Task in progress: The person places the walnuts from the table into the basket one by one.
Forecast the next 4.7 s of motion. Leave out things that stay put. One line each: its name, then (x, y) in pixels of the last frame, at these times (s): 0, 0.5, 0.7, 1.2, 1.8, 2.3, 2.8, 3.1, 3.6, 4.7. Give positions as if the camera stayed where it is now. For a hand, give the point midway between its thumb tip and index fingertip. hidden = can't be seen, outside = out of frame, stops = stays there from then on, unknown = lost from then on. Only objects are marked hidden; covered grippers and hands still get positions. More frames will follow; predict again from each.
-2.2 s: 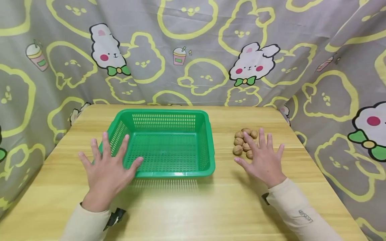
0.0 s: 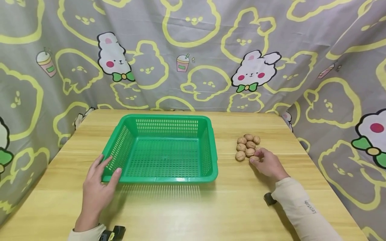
brown walnut: (254, 160) (255, 158) (256, 156) (254, 147) (247, 139) (242, 134) (234, 130) (229, 128) (221, 127) (200, 122)
right hand: (254, 159) (255, 156) (255, 154) (253, 145) (247, 138) (241, 133) (233, 129) (228, 128) (218, 126) (197, 122)

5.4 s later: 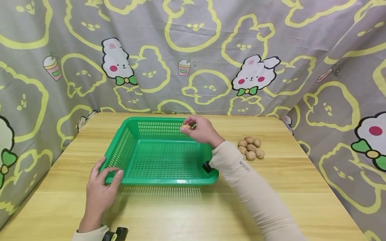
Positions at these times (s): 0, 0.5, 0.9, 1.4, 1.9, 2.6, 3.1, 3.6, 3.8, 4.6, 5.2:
brown walnut: (186, 128) (181, 135) (177, 144) (176, 155) (178, 159) stops
right hand: (182, 127) (176, 135) (172, 144) (173, 156) (175, 160) (170, 145) (172, 130) (185, 122) (192, 121) (226, 129) (250, 139)

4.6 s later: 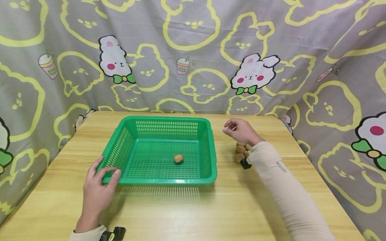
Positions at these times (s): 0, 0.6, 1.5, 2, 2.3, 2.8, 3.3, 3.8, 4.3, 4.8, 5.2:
brown walnut: (258, 153) (258, 153) (259, 152) (261, 152) (262, 147) (258, 138) (252, 130) (245, 124) (235, 119) (225, 116) (217, 115)
right hand: (225, 129) (249, 139) (259, 153) (262, 151) (261, 147) (258, 137) (252, 129) (244, 123) (234, 118) (222, 115) (214, 114)

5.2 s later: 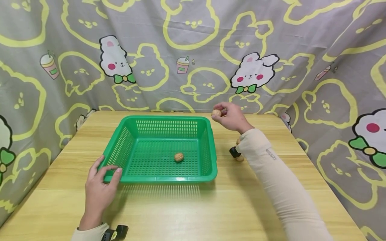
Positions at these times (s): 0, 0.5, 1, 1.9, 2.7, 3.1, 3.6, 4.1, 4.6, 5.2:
brown walnut: (217, 114) (204, 115) (194, 116) (184, 141) (183, 154) stops
right hand: (214, 113) (202, 114) (190, 115) (180, 143) (179, 145) (178, 138) (184, 124) (203, 118) (220, 119) (238, 122)

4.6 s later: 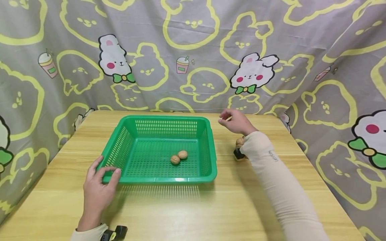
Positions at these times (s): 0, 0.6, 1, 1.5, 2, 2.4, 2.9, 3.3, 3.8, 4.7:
brown walnut: (255, 141) (255, 141) (255, 141) (255, 141) (254, 141) (255, 140) (256, 137) (255, 135) (252, 131) (240, 123)
right hand: (220, 119) (238, 123) (244, 129) (255, 135) (255, 138) (256, 139) (258, 135) (256, 134) (251, 129) (237, 121)

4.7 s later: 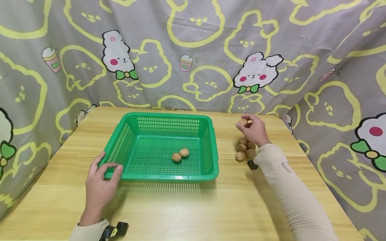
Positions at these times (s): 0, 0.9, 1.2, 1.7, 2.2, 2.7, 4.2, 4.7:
brown walnut: (243, 123) (224, 110) (218, 108) (205, 106) (195, 111) (186, 124) (186, 138) (185, 137)
right hand: (240, 120) (221, 108) (214, 106) (201, 104) (191, 110) (182, 124) (182, 137) (179, 129)

